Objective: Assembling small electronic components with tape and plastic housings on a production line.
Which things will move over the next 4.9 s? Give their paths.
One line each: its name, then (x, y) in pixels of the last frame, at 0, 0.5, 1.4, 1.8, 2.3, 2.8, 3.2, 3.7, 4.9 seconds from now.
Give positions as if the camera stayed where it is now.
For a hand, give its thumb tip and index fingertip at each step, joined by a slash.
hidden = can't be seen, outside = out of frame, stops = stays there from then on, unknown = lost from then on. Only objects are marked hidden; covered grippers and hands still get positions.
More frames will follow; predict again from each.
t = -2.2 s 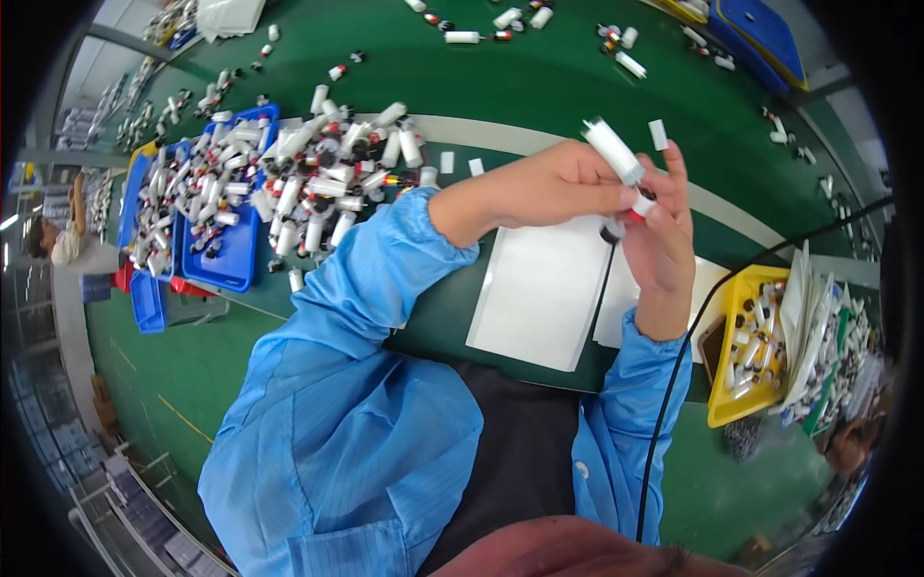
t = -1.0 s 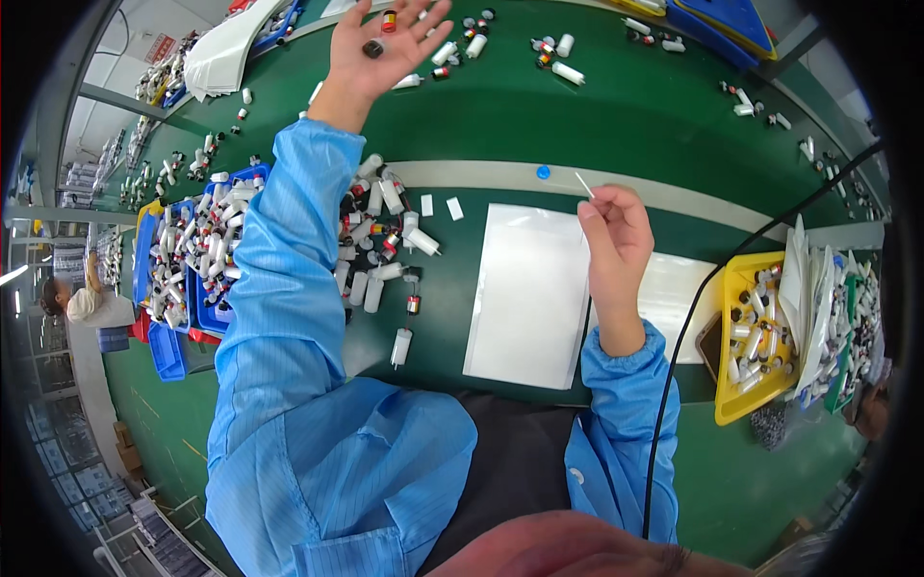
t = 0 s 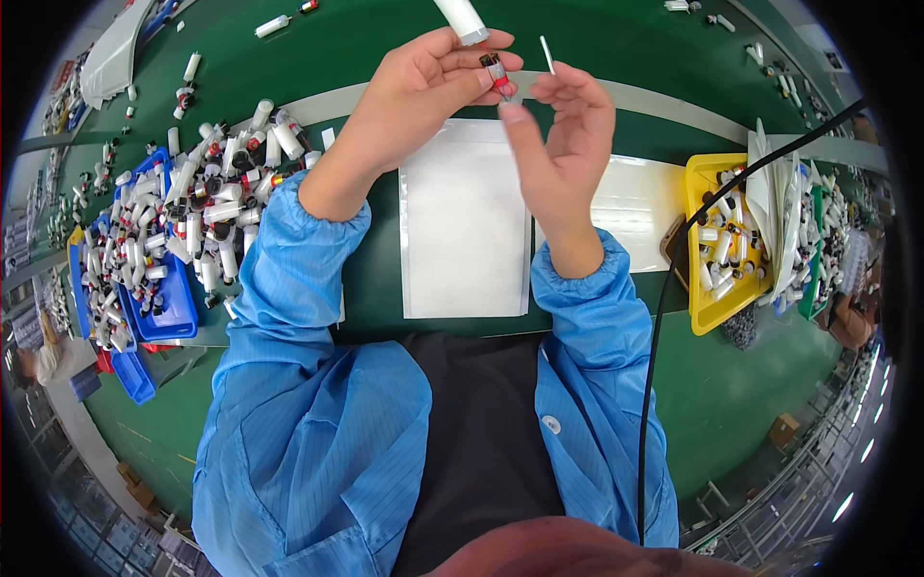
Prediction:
white housing with wired battery: (474, 36) (486, 57) (442, 91) (172, 78) (161, 92) hidden hidden hidden hidden
white housing with wired battery: (277, 25) (277, 25) (277, 25) (277, 25) (192, 65) (132, 50) (320, 66) (414, 49) (418, 73)
small white tape piece: (547, 55) (495, 97) hidden hidden hidden hidden hidden hidden hidden
small white tape piece: hidden hidden hidden hidden hidden hidden (419, 53) (468, 66) (445, 99)
left hand: (487, 73)/(503, 36) (494, 93)/(520, 60) (433, 57)/(448, 25) (169, 82)/(167, 64) (232, 49)/(230, 43) (210, 25)/(213, 25) (300, 23)/(356, 23) (437, 96)/(446, 47) (436, 107)/(458, 59)
right hand: (515, 102)/(560, 67) (524, 93)/(515, 85) (547, 82)/(546, 55) (430, 179)/(419, 155) (428, 183)/(417, 147) (428, 180)/(424, 158) (393, 144)/(434, 69) (459, 115)/(476, 79) (458, 99)/(459, 98)

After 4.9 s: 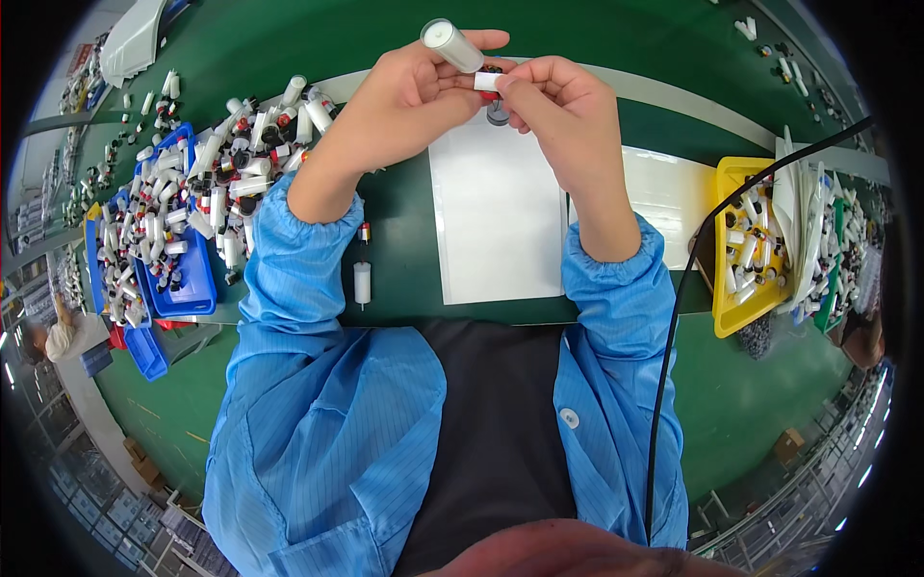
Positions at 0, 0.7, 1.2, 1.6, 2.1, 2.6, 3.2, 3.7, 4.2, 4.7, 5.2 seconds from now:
white housing with wired battery: (462, 55) (292, 16) hidden hidden hidden hidden hidden hidden hidden hidden hidden
white housing with wired battery: outside outside outside outside (414, 20) (475, 27) (484, 29) (483, 43) (484, 47) (487, 50) (494, 62)
small white tape piece: hidden hidden hidden hidden (465, 143) (548, 46) (551, 45) (560, 45) (553, 56) (546, 57) (529, 73)
left hand: (481, 89)/(504, 44) (266, 28)/(254, 2) outside outside outside (455, 12)/(511, 8) (510, 58)/(510, 14) (516, 60)/(524, 22) (509, 60)/(514, 30) (512, 62)/(526, 32) (513, 74)/(527, 46)
right hand: (503, 83)/(503, 83) (465, 150)/(461, 135) (469, 153)/(463, 139) (464, 153)/(463, 145) (469, 154)/(476, 123) (512, 92)/(555, 59) (534, 80)/(558, 56) (526, 77)/(571, 57) (522, 84)/(566, 62) (576, 64)/(564, 56) (552, 73)/(543, 68)

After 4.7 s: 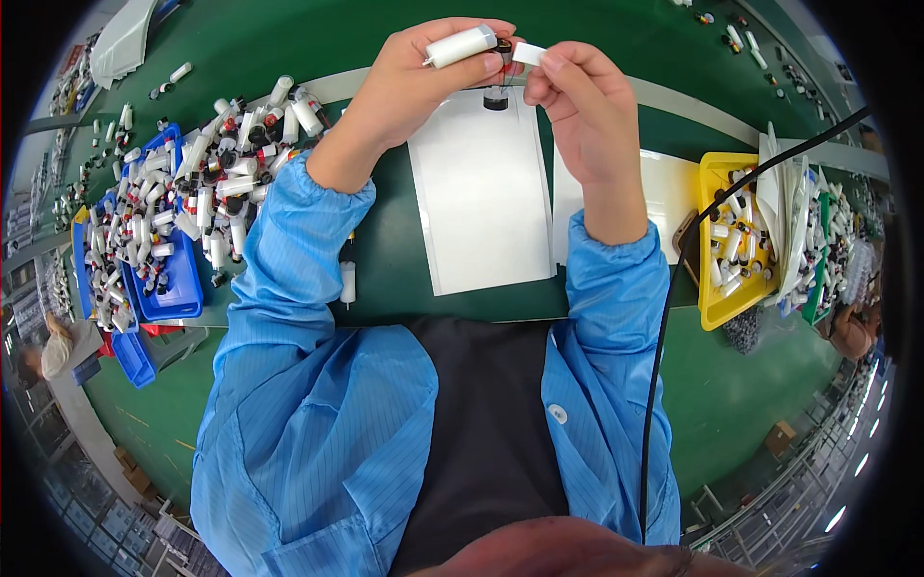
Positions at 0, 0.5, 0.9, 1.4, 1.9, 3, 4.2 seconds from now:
white housing with wired battery: (471, 48) (477, 59) (478, 51) (490, 78) (238, 30) (226, 40) (226, 40)
small white tape piece: (528, 55) (512, 71) (508, 66) (533, 102) hidden hidden hidden
left hand: (495, 60)/(510, 31) (497, 72)/(510, 45) (496, 70)/(510, 45) (518, 101)/(540, 78) (233, 25)/(234, 15) outside (500, 60)/(496, 6)
right hand: (558, 61)/(546, 54) (534, 71)/(526, 66) (524, 68)/(526, 63) (538, 89)/(533, 45) (455, 133)/(444, 111) (463, 138)/(456, 112) (512, 81)/(553, 59)

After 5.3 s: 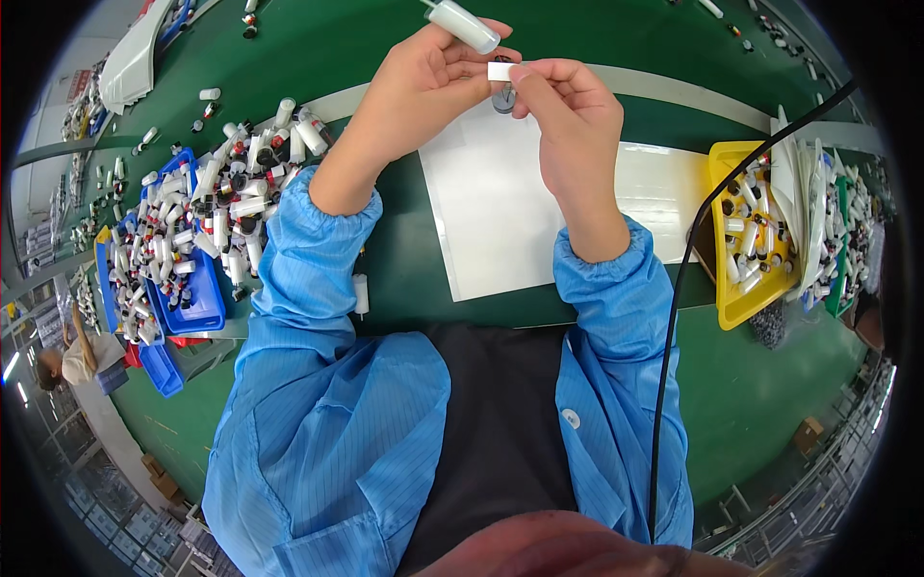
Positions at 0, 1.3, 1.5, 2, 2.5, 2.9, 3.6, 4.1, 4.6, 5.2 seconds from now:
white housing with wired battery: (472, 35) (267, 47) (172, 129) stops
white housing with wired battery: outside outside outside outside (436, 46) (472, 20) (463, 33) (462, 36) (472, 49) (453, 39)
small white tape piece: hidden hidden hidden hidden (491, 42) (534, 34) (533, 41) (517, 71) (506, 77) (511, 62)
left hand: (494, 78)/(501, 28) (275, 50)/(263, 27) (324, 11)/outside outside (390, 3)/(450, 18) (491, 66)/(503, 25) (491, 64)/(499, 33) (487, 53)/(505, 33) (499, 75)/(518, 55) (491, 59)/(508, 41)
right hand: (521, 73)/(520, 68) (477, 142)/(468, 124) (480, 141)/(471, 125) (473, 149)/(478, 124) (451, 116)/(500, 56) (507, 83)/(535, 45) (505, 87)/(536, 54) (540, 76)/(537, 66) (525, 77)/(528, 71) (521, 72)/(542, 50)

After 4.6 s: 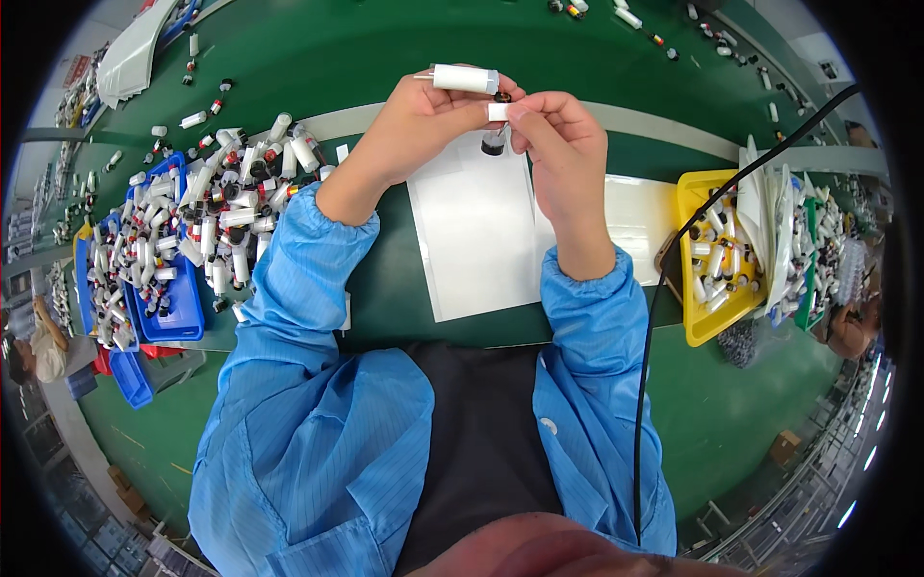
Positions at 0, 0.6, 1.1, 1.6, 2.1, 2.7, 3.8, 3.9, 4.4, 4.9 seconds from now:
white housing with wired battery: (474, 84) (459, 73) (436, 77) hidden hidden hidden hidden hidden hidden hidden
white housing with wired battery: hidden hidden hidden outside outside (416, 85) (461, 61) (453, 67) (458, 75) (459, 76)
small white tape piece: hidden hidden hidden hidden hidden (507, 105) (531, 70) (540, 68) (532, 69) (531, 75)
left hand: (493, 109)/(511, 91) (488, 94)/(504, 78) (439, 75)/(453, 39) (367, 11)/outside outside (399, 55)/(433, 74) (490, 110)/(498, 64) (489, 107)/(493, 64) (486, 102)/(489, 66) (484, 99)/(487, 63)
right hand: (517, 112)/(519, 106) (514, 107)/(535, 88) (509, 112)/(503, 99) (477, 170)/(468, 152) (470, 173)/(477, 150) (502, 128)/(522, 107) (506, 116)/(533, 82) (501, 117)/(540, 80) (498, 121)/(535, 87) (498, 122)/(537, 88)

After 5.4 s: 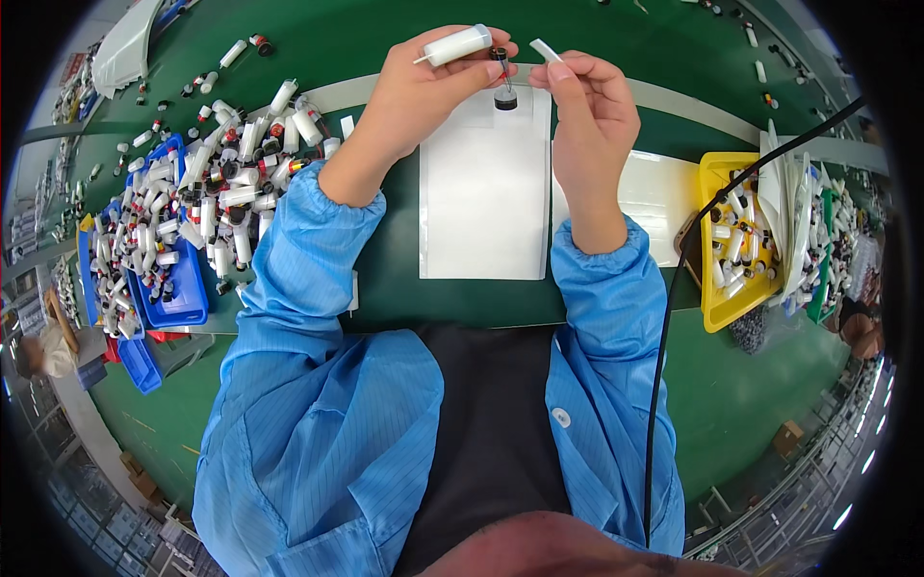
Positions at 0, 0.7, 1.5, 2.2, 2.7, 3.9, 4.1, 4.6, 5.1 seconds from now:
white housing with wired battery: (468, 48) (486, 68) (436, 11) (265, 16) stops
white housing with wired battery: outside outside outside outside outside (480, 49) (478, 42) (470, 45) (490, 64)
small white tape piece: (546, 52) (505, 76) hidden hidden hidden hidden hidden hidden hidden
small white tape piece: hidden hidden hidden (499, 120) hidden (528, 45) (528, 49) (525, 67) (513, 94)
left hand: (497, 68)/(504, 38) (501, 84)/(516, 57) (354, 19)/outside outside outside (479, 50)/(517, 63) (495, 78)/(504, 60) (487, 74)/(501, 53) (500, 97)/(522, 73)
right hand: (552, 72)/(563, 61) (523, 76)/(526, 71) (512, 113)/(506, 100) (503, 128)/(511, 116) (506, 134)/(514, 126) (505, 103)/(530, 67) (512, 103)/(531, 72) (533, 88)/(545, 71) (538, 97)/(529, 88)

